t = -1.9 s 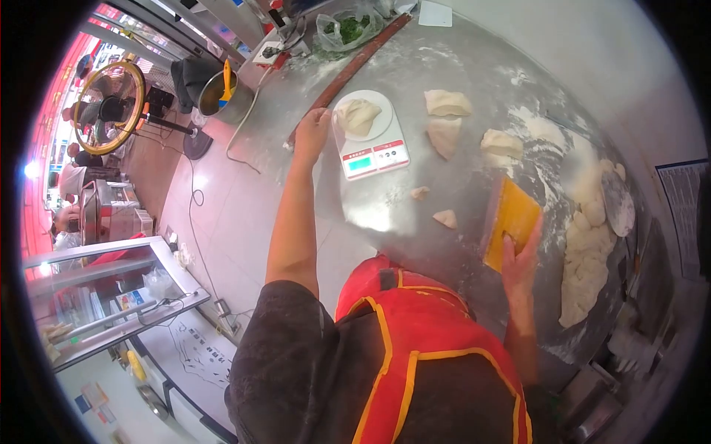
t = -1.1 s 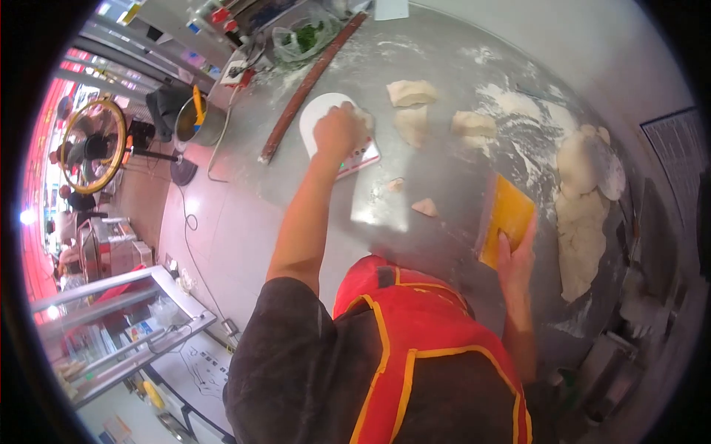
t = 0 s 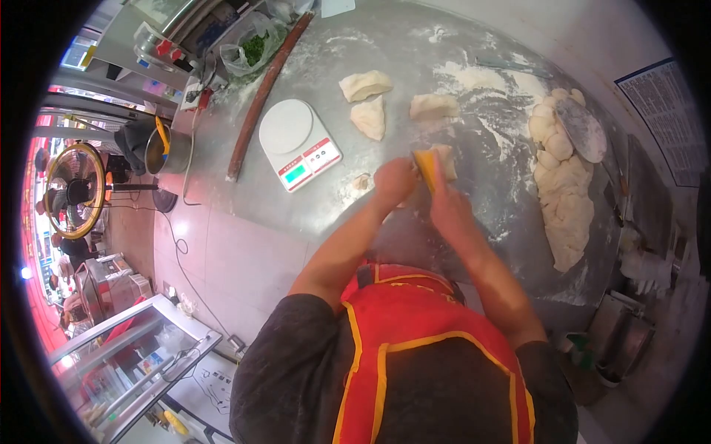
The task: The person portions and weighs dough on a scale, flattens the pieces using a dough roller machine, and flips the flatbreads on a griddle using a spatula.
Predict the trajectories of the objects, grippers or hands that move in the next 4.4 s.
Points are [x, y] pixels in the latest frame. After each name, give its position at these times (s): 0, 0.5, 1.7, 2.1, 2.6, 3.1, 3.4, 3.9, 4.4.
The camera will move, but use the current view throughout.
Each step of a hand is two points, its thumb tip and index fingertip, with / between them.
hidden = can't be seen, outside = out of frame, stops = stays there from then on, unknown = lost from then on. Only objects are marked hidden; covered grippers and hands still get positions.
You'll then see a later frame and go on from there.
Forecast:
yellow dough scraper: [428, 170] [448, 192] [541, 254] [541, 248] [476, 223] [453, 213] [430, 203] [319, 162] [260, 136]
small squarish dough portion: [441, 162] [437, 161] [437, 161] [379, 137] [299, 111] [282, 124] [282, 124] [282, 124] [271, 120]
small triangular dough scrap: hidden [412, 205] [540, 205] [518, 219] stops
left hand: [412, 171]/[406, 170] [402, 204]/[407, 190] [541, 188]/[545, 184] [457, 175]/[462, 155] [301, 113]/[301, 97] [353, 181]/[356, 166] [358, 215]/[363, 206] [254, 160]/[249, 152] [270, 139]/[269, 140]
right hand: [440, 198]/[442, 155] [455, 221]/[467, 184] [542, 268]/[561, 246] [544, 257]/[566, 237] [481, 236]/[506, 204] [459, 226]/[480, 189] [437, 214]/[451, 173] [334, 171]/[322, 125] [285, 150]/[257, 118]

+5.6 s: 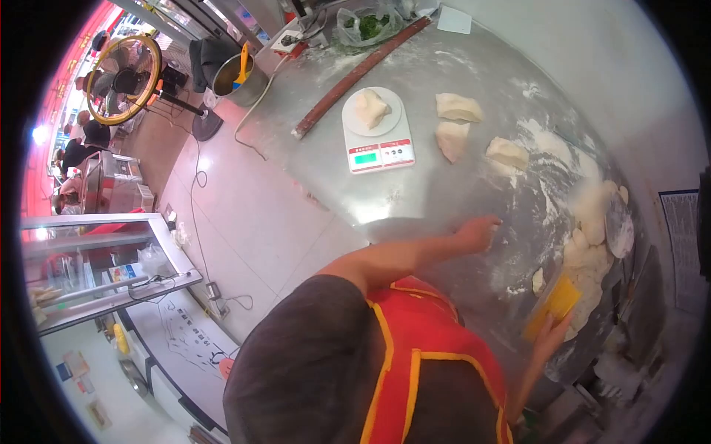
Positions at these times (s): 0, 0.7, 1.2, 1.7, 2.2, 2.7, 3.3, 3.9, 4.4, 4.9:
white digital kitchen scale: [377, 131] [377, 131] [377, 131] [377, 131] [377, 131] [378, 130] [428, 59] [473, 37] stops
yellow dough scraper: [553, 306] [553, 325] [556, 355] [557, 312] [526, 263] [438, 170] [470, 229] [505, 276] [557, 315] [596, 283]
small squarish dough portion: [371, 108] [371, 108] [371, 108] [371, 108] [457, 134] [540, 231] stops
small triangular dough scrap: [538, 280] [565, 298] hidden hidden hidden hidden hidden hidden hidden hidden
left hand: [493, 233]/[497, 226] [567, 292]/[576, 284] [581, 312]/[593, 299] [484, 174]/[479, 144] [444, 140]/[447, 111] [348, 151]/[341, 147] [403, 56]/[406, 61] [448, 26]/[444, 25] [428, 128]/[430, 105] [495, 166]/[505, 141]
right hand: [551, 313]/[569, 306] [564, 340]/[578, 334] [568, 364]/[574, 366] [566, 324]/[580, 321] [530, 275]/[550, 266] [437, 190]/[449, 169] [475, 232]/[496, 214] [516, 268]/[534, 266] [561, 314]/[576, 314] [545, 233]/[568, 225]

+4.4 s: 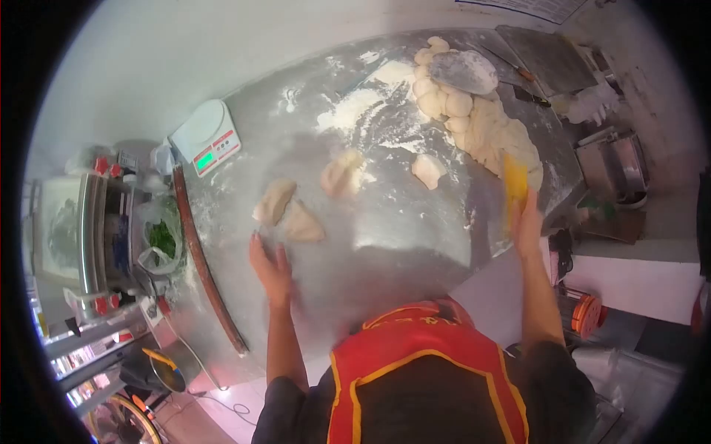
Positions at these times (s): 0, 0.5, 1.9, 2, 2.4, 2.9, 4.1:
yellow dough scraper: [514, 189] [507, 128] stops
small squarish dough portion: [429, 170] [425, 167] [382, 157] [403, 161] [420, 198] [437, 196] [437, 196]
long rectangular dough portion: [341, 172] [341, 172] [364, 157] [359, 182] [381, 214] [370, 263] [385, 260]
triangular dough portion: [302, 223] [302, 223] [302, 223] [302, 223] [302, 223] [315, 223] [325, 243]
left hand: [280, 248]/[259, 235] [345, 204]/[324, 183] [370, 170]/[356, 149] [382, 196]/[371, 172] [383, 224]/[372, 205] [328, 231]/[302, 217] [265, 213]/[257, 208]
right hand: [518, 201]/[526, 183] [433, 175]/[439, 145] [386, 157]/[382, 133] [400, 183]/[391, 158] [427, 204]/[414, 182] [379, 267]/[361, 249] [315, 185]/[310, 165]

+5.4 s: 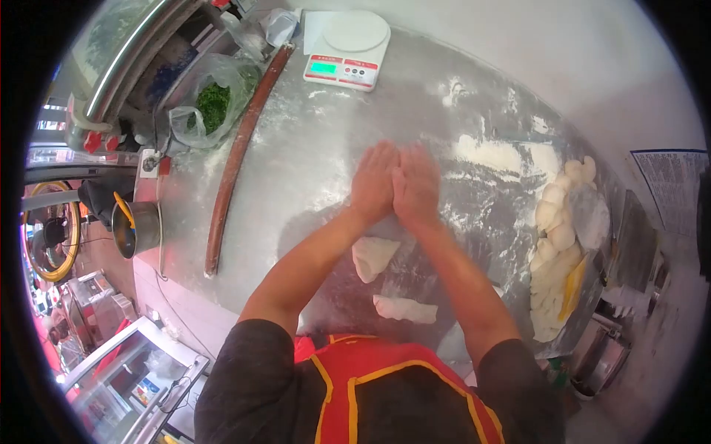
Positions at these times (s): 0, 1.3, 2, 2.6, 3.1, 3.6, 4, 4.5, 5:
long rectangular dough portion: [405, 310] [405, 310] [405, 310] [405, 310] [430, 245] [447, 213] [392, 259] [399, 260] [405, 261]
triangular dough portion: [373, 256] [368, 253] [369, 221] [370, 199] [287, 189] stops
left hand: [398, 175]/[398, 149] [360, 247]/[359, 232] [367, 193]/[360, 164] [358, 214]/[344, 200] [295, 211]/[279, 193] [362, 247]/[360, 229] [382, 231]/[381, 217] [401, 271]/[402, 250] [396, 258]/[391, 239]
right hand: [399, 174]/[406, 149] [370, 258]/[375, 230] [362, 190]/[366, 164] [414, 293]/[422, 266] [445, 265]/[453, 242] [452, 238]/[459, 218] [411, 283]/[408, 266] [403, 272]/[412, 250] [428, 265]/[441, 242]

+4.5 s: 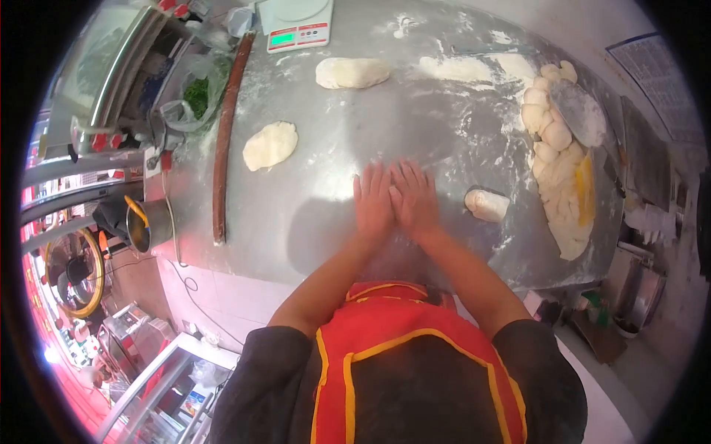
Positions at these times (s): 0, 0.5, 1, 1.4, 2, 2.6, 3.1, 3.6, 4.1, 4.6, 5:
small squarish dough portion: [487, 204] [487, 204] [487, 204] [422, 187] [429, 193] [424, 155] [414, 136] [405, 119] stops
long rectangular dough portion: [390, 184] [399, 187] [314, 195] [310, 195] [310, 195] [310, 195] [310, 195] [313, 194] [299, 177] [86, 75] [89, 78]
left hand: [392, 190]/[386, 168] [382, 176]/[374, 161] [301, 197]/[286, 184] [409, 182]/[407, 163] [433, 156]/[429, 130] [405, 165]/[407, 151] [406, 142]/[404, 115] [286, 192]/[275, 185] [266, 169]/[257, 155] unknown
right hand: [392, 188]/[396, 165] [418, 180]/[426, 155] [454, 204]/[467, 180] [433, 201]/[443, 176] [433, 152]/[442, 131] [435, 175]/[443, 159] [401, 137]/[410, 113] [351, 181]/[352, 155] [301, 187]/[311, 174] [94, 127]/[101, 107] [138, 189]/[136, 178]

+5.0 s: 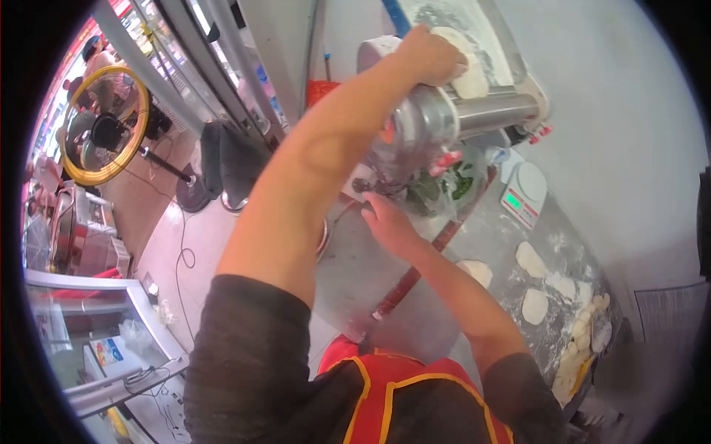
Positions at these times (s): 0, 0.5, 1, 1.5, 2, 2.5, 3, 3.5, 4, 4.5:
long rectangular dough portion: [464, 63] [464, 67] hidden hidden hidden [469, 161] [472, 169] [476, 164] [478, 169] [492, 190]
left hand: [460, 70]/[457, 66] [466, 74]/[446, 76] [470, 68]/[448, 71] [462, 73]/[445, 73] [462, 72]/[448, 73] [466, 72]/[448, 73] [470, 73]/[449, 70] [472, 74]/[441, 66] [479, 68]/[466, 52] [480, 234]/[480, 236]
right hand: [367, 213]/[367, 196] [359, 196]/[363, 182] [510, 137]/[489, 132] [494, 131]/[479, 126] [471, 142]/[479, 129] [482, 149]/[474, 143] [486, 169]/[479, 162] [491, 193]/[483, 185] [503, 217]/[494, 206] [524, 236]/[515, 222]

